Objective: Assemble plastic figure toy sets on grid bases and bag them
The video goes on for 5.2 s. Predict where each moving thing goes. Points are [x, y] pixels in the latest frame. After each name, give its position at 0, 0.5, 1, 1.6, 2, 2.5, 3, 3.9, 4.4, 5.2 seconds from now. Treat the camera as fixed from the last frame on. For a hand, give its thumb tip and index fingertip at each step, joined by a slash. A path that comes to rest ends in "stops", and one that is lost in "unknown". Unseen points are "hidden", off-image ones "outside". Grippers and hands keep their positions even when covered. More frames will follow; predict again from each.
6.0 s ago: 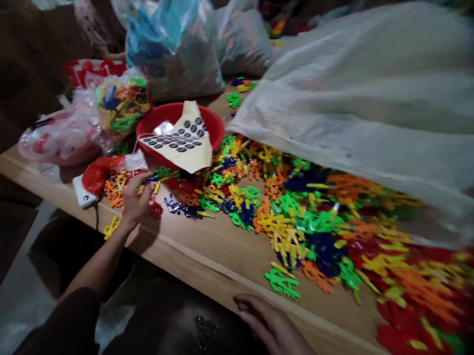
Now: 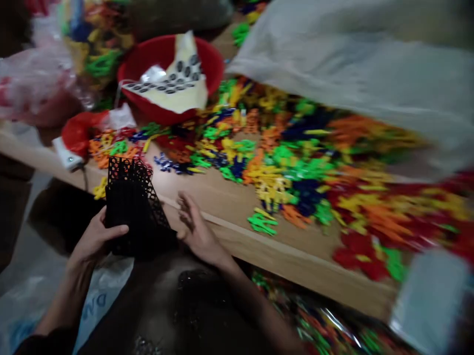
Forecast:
stack of black grid bases: [137, 209] [215, 210] [221, 197] [242, 201] stops
green plastic figure: [262, 224] [262, 224] [262, 224] [262, 224] [271, 215] [276, 215] [301, 219] [341, 198] stops
orange plastic figure: [296, 216] [296, 216] [296, 216] [296, 216] [296, 216] [296, 216] [296, 216] [296, 216] [307, 210] [281, 217]
small yellow plastic peg: [264, 213] [264, 213] [264, 213] [264, 213] [264, 213] [296, 222] [294, 219] hidden hidden hidden
left hand: [132, 224]/[125, 205] [220, 241]/[205, 249] [206, 177]/[206, 163] [260, 197]/[269, 192] [278, 214]/[272, 212] [285, 212]/[286, 214] [356, 230]/[325, 221] [320, 180]/[321, 174] [316, 212]/[313, 205] [292, 213]/[292, 218]
right hand: [178, 236]/[180, 192] [227, 222]/[222, 196] [229, 219]/[249, 197] [283, 211]/[272, 203] [304, 222]/[293, 207] [322, 235]/[314, 224] [336, 230]/[318, 219] [347, 216]/[329, 209] [344, 211]/[326, 195] [328, 216]/[320, 208]

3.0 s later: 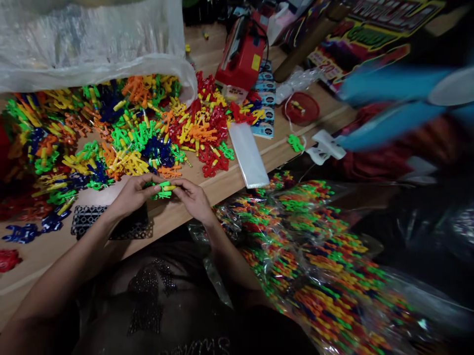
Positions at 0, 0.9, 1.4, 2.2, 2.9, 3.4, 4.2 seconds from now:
green plastic figure: [164, 190] [176, 153] stops
orange plastic figure: [170, 173] [170, 173] [174, 172] [168, 190] [166, 177] [170, 189] [142, 189]
small yellow plastic peg: hidden hidden hidden [179, 170] [173, 176] [172, 186] hidden
left hand: [166, 188]/[165, 187] [140, 164]/[142, 157] [172, 174]/[170, 169] [162, 188]/[166, 189] [169, 181]/[166, 171] [170, 185]/[169, 186] [124, 182]/[129, 181]
right hand: [172, 188]/[166, 185] [182, 165]/[175, 167] [182, 161]/[170, 157] [180, 170]/[175, 167] [175, 177]/[168, 172] [173, 188]/[179, 184] [186, 170]/[188, 163]

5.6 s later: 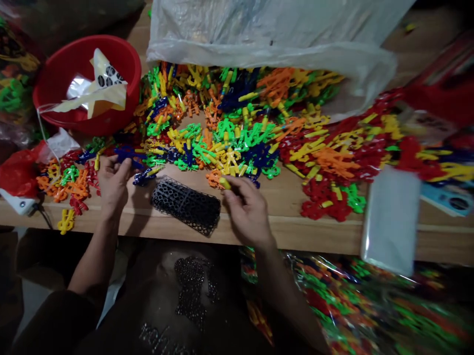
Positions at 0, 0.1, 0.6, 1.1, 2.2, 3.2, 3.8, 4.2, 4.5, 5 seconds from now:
dark blue plastic figure: [127, 156] [168, 161] [199, 174] [204, 182] hidden hidden hidden hidden hidden hidden
orange plastic figure: hidden hidden hidden hidden [133, 165] [131, 167] [175, 175] [183, 180] [183, 181] [215, 180]
small yellow plastic peg: [224, 183] [207, 184] [215, 180] [221, 188] hidden hidden hidden hidden hidden hidden
small yellow plastic peg: hidden hidden hidden hidden [219, 190] [190, 192] [191, 183] [195, 184] [199, 187] hidden
left hand: [131, 159]/[119, 161] [171, 166]/[155, 154] [210, 172]/[200, 170] [221, 185]/[210, 188] [110, 158]/[99, 151] [132, 168]/[139, 164] [184, 177]/[171, 171] [195, 180]/[182, 176] [197, 185]/[182, 183] [100, 188]/[103, 181]
right hand: [226, 191]/[220, 178] [212, 190]/[203, 178] [220, 186]/[210, 175] [223, 193]/[227, 196] [207, 183]/[196, 178] [197, 195]/[183, 188] [193, 185]/[186, 178] [199, 186]/[192, 184] [198, 190]/[204, 186] [227, 166]/[222, 160]

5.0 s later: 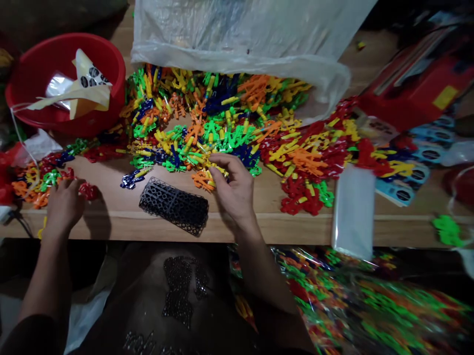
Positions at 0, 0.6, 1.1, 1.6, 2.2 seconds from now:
red plastic figure: [88, 191] [100, 175] [80, 148] [83, 139] [104, 134]
small yellow plastic peg: hidden hidden hidden [168, 115] [154, 137]
left hand: [85, 193]/[88, 184] [112, 183]/[105, 180] [110, 167]/[109, 165] [120, 158]/[115, 156] [133, 142]/[130, 142]
right hand: [212, 168]/[207, 161] [162, 105]/[164, 110] [176, 105]/[174, 108] [170, 109]/[169, 98] [147, 142]/[153, 137]

